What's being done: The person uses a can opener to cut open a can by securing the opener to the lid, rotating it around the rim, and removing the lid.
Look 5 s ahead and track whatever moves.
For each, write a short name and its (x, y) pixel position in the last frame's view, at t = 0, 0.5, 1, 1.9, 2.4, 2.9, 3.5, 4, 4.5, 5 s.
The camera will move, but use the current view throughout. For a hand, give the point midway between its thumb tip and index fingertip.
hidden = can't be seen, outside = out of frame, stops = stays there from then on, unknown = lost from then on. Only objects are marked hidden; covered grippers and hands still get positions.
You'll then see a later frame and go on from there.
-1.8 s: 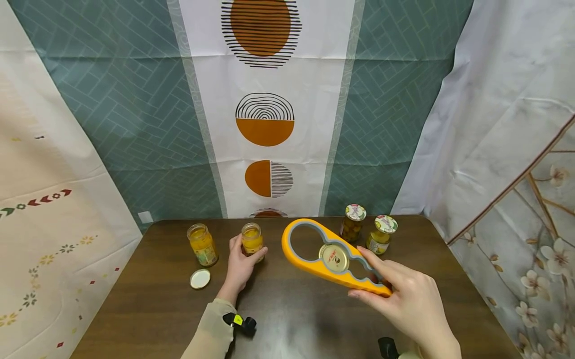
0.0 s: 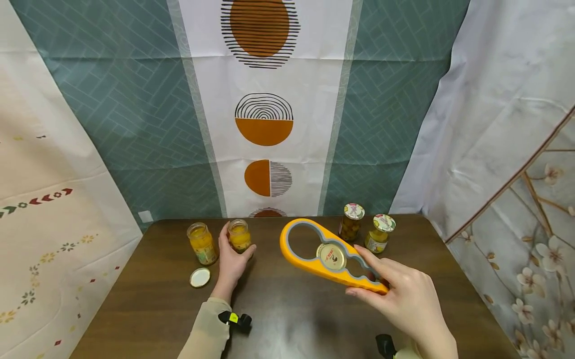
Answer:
orange and gray jar opener: (332, 257) (331, 258) (318, 262) (313, 273) (317, 280) (315, 277) (331, 255) stops
gold lid with white underside: (332, 257) (331, 259) (317, 263) (312, 274) (316, 281) (314, 278) (282, 266) (250, 253) (236, 256) (236, 265)
left hand: (239, 234) (230, 221) (304, 253) (310, 269) (313, 272) (312, 268) (283, 260) (252, 254) (241, 258) (240, 267)
right hand: (350, 272) (349, 272) (337, 275) (333, 285) (336, 287) (337, 284) (349, 268) stops

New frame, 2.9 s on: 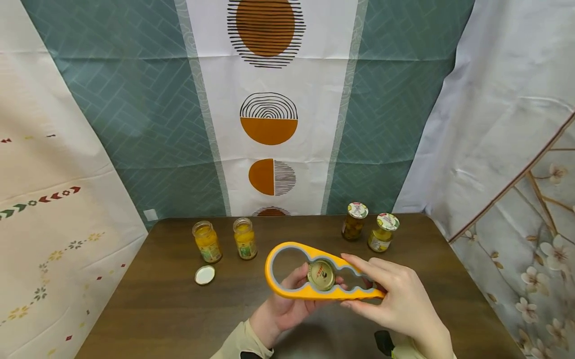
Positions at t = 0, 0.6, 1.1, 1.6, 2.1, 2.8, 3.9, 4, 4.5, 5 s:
orange and gray jar opener: (321, 274) (336, 253) (337, 251) (338, 250) (338, 250) (336, 253) (336, 254) (336, 255) (350, 244) (371, 237)
gold lid with white underside: (321, 275) (288, 263) (255, 250) (242, 254) (241, 263) (246, 270) stops
left hand: (318, 266) (288, 258) (257, 252) (246, 256) (244, 265) (248, 272) (249, 274) (250, 272) (290, 256) (342, 222)
right hand: (342, 281) (354, 265) (354, 263) (356, 263) (355, 262) (352, 264) (351, 267) (352, 267) (366, 259) (386, 254)

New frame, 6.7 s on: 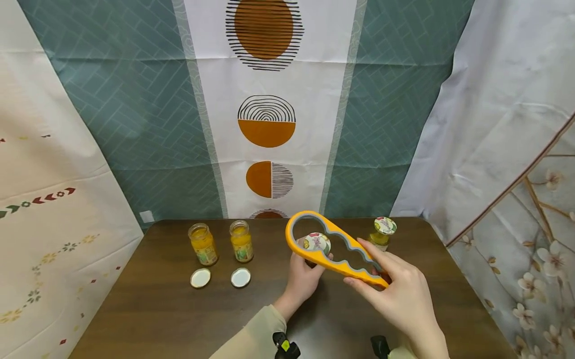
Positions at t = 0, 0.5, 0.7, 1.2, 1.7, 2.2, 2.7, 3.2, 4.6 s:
orange and gray jar opener: (335, 249) (330, 252) (329, 253) (329, 257) (327, 258) (330, 263) stops
glass jar of brown fruit: (315, 255) (316, 262) (319, 263) (319, 266) (319, 268) (321, 272) (319, 272) (318, 273) (321, 277)
white lid with colorful print: (317, 243) (317, 249) (321, 251) (323, 252) (324, 253) (326, 258) stops
left hand: (324, 247) (328, 255) (330, 256) (331, 262) (329, 263) (334, 268) (333, 266) (333, 268) (336, 270)
right hand: (350, 263) (344, 264) (343, 264) (342, 263) (346, 261) (344, 267) (343, 266) (342, 267) (337, 279)

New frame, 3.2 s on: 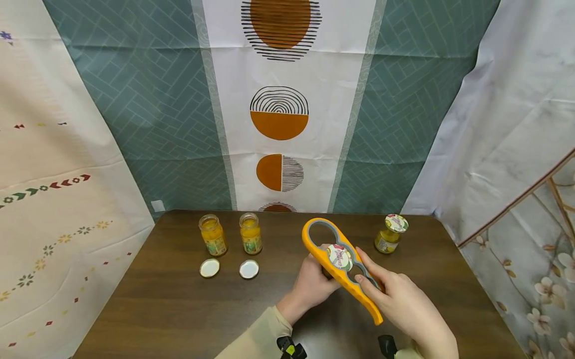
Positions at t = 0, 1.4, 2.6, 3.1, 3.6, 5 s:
orange and gray jar opener: (341, 264) (341, 263) (341, 267) (348, 255) stops
glass jar of brown fruit: (332, 269) (333, 273) (331, 291) (333, 276) (324, 258) (289, 236)
white lid with colorful print: (340, 257) (339, 260) (339, 265) (348, 252) stops
left hand: (343, 265) (347, 267) (344, 282) (348, 274) (336, 254) (296, 231)
right hand: (353, 264) (348, 276) (350, 281) (357, 271) (360, 267) (355, 268)

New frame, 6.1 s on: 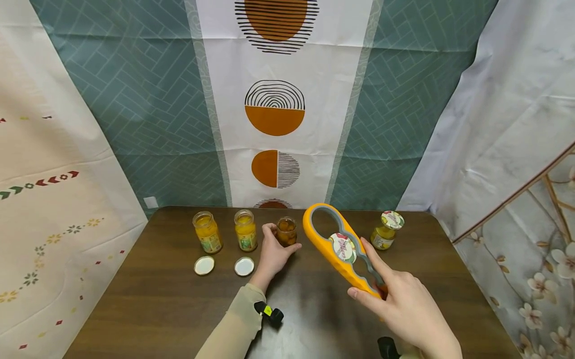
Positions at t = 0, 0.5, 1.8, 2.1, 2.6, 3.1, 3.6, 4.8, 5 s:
orange and gray jar opener: (343, 249) (342, 250) (344, 250) (342, 250) (341, 250) (336, 252) (331, 258) (327, 265) (326, 264)
white lid with colorful print: (343, 247) (341, 248) (343, 248) (341, 249) (343, 250) (337, 253) (332, 258) (327, 267) (326, 268)
left hand: (285, 236) (286, 235) (284, 232) (284, 230) (286, 221) (320, 242) (323, 247) (321, 257) (321, 257)
right hand: (352, 266) (351, 266) (352, 266) (352, 267) (350, 267) (345, 268) (340, 272) (338, 280) (337, 279)

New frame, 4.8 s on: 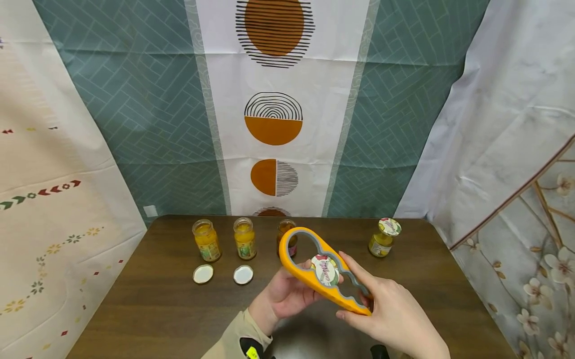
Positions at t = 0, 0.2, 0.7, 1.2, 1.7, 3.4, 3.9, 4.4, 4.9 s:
orange and gray jar opener: (325, 270) (324, 270) (327, 272) (344, 255) (348, 251) (399, 236) (402, 237) (386, 238) (361, 243)
white lid with colorful print: (324, 270) (324, 270) (327, 274) (296, 276) (290, 273) (296, 274) stops
jar of yellow-green fruit with printed lid: (385, 238) (385, 238) (385, 238) (385, 238) (385, 238) hidden hidden (372, 242) (350, 250)
left hand: (320, 262) (319, 262) (322, 271) (300, 276) (290, 274) unknown
right hand: (336, 285) (335, 284) (350, 282) (361, 270) (365, 267) (413, 253) (413, 253) (398, 253) (371, 255)

